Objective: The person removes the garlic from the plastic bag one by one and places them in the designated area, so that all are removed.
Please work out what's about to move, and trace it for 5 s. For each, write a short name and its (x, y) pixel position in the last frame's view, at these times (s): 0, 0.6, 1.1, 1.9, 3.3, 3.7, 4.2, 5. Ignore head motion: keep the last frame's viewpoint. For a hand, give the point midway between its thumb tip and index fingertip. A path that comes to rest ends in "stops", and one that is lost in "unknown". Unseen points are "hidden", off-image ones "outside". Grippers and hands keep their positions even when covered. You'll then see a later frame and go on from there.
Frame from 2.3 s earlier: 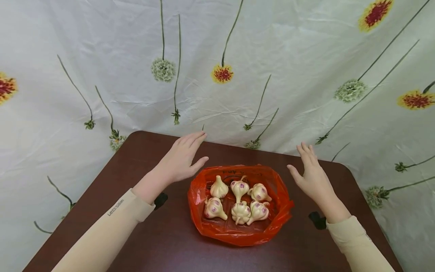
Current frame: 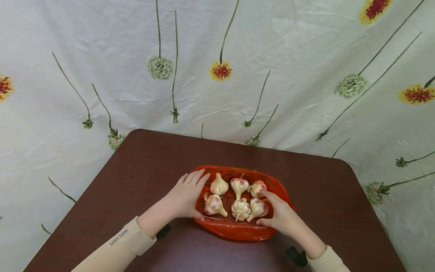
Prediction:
garlic bulb: (258, 208) (258, 208) (260, 213) (261, 212) (303, 189) (298, 196) stops
right hand: (249, 205) (247, 207) (246, 213) (246, 211) (291, 186) (288, 194) (291, 192) (238, 184)

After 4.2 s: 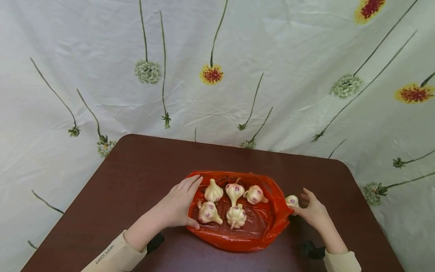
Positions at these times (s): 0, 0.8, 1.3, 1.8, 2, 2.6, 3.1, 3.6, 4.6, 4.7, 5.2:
garlic bulb: (237, 217) (237, 217) (237, 217) (235, 219) (234, 221) (236, 212) (248, 194) (285, 179) (298, 226) stops
right hand: (288, 196) (232, 191) (225, 209) (224, 219) (223, 220) (224, 209) (236, 189) (274, 174) (287, 221) (285, 221) (291, 213)

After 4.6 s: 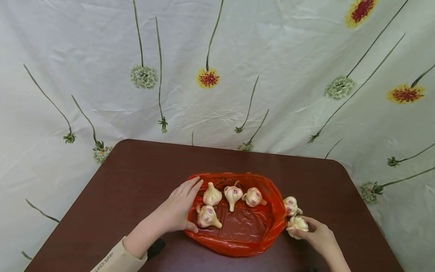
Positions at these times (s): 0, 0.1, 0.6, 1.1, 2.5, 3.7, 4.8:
garlic bulb: (254, 197) (254, 197) (254, 197) (254, 197) (251, 198) (249, 195) (290, 173)
right hand: (286, 222) (285, 223) (290, 215) (269, 181) (240, 193) (238, 194) (279, 170)

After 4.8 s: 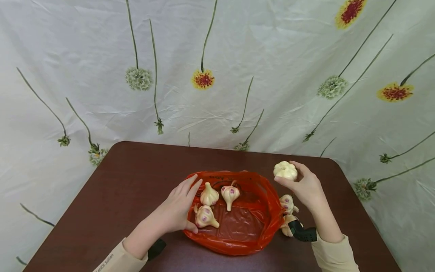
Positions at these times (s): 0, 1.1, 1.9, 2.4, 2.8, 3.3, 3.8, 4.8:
garlic bulb: (285, 172) (304, 204) stops
right hand: (274, 169) (296, 199) (297, 188) (281, 169) (253, 165) (226, 184) (221, 192) (217, 195)

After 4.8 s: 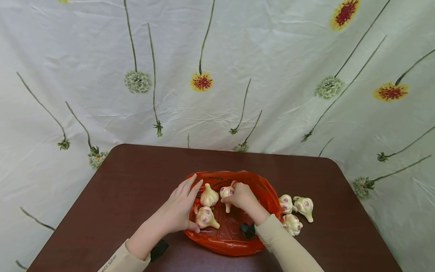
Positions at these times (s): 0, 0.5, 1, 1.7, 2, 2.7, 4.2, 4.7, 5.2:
garlic bulb: (227, 194) (230, 186) (250, 172) (302, 177) (314, 195) (308, 221) hidden (306, 223) (306, 223)
right hand: (217, 196) (219, 186) (241, 172) (292, 178) (306, 193) (298, 219) (251, 181) (211, 186) (202, 191)

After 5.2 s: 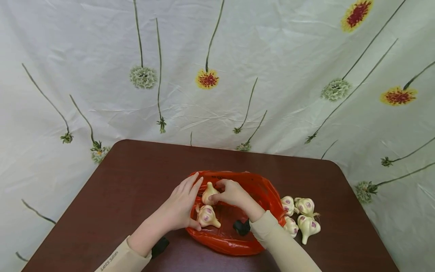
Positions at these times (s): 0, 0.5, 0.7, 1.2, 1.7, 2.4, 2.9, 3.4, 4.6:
garlic bulb: (210, 195) (210, 195) (209, 196) (211, 195) (219, 191) (236, 184) (267, 183) (309, 208) (301, 250)
right hand: (204, 190) (201, 194) (200, 196) (202, 196) (209, 191) (227, 181) (260, 181) (303, 205) (293, 245)

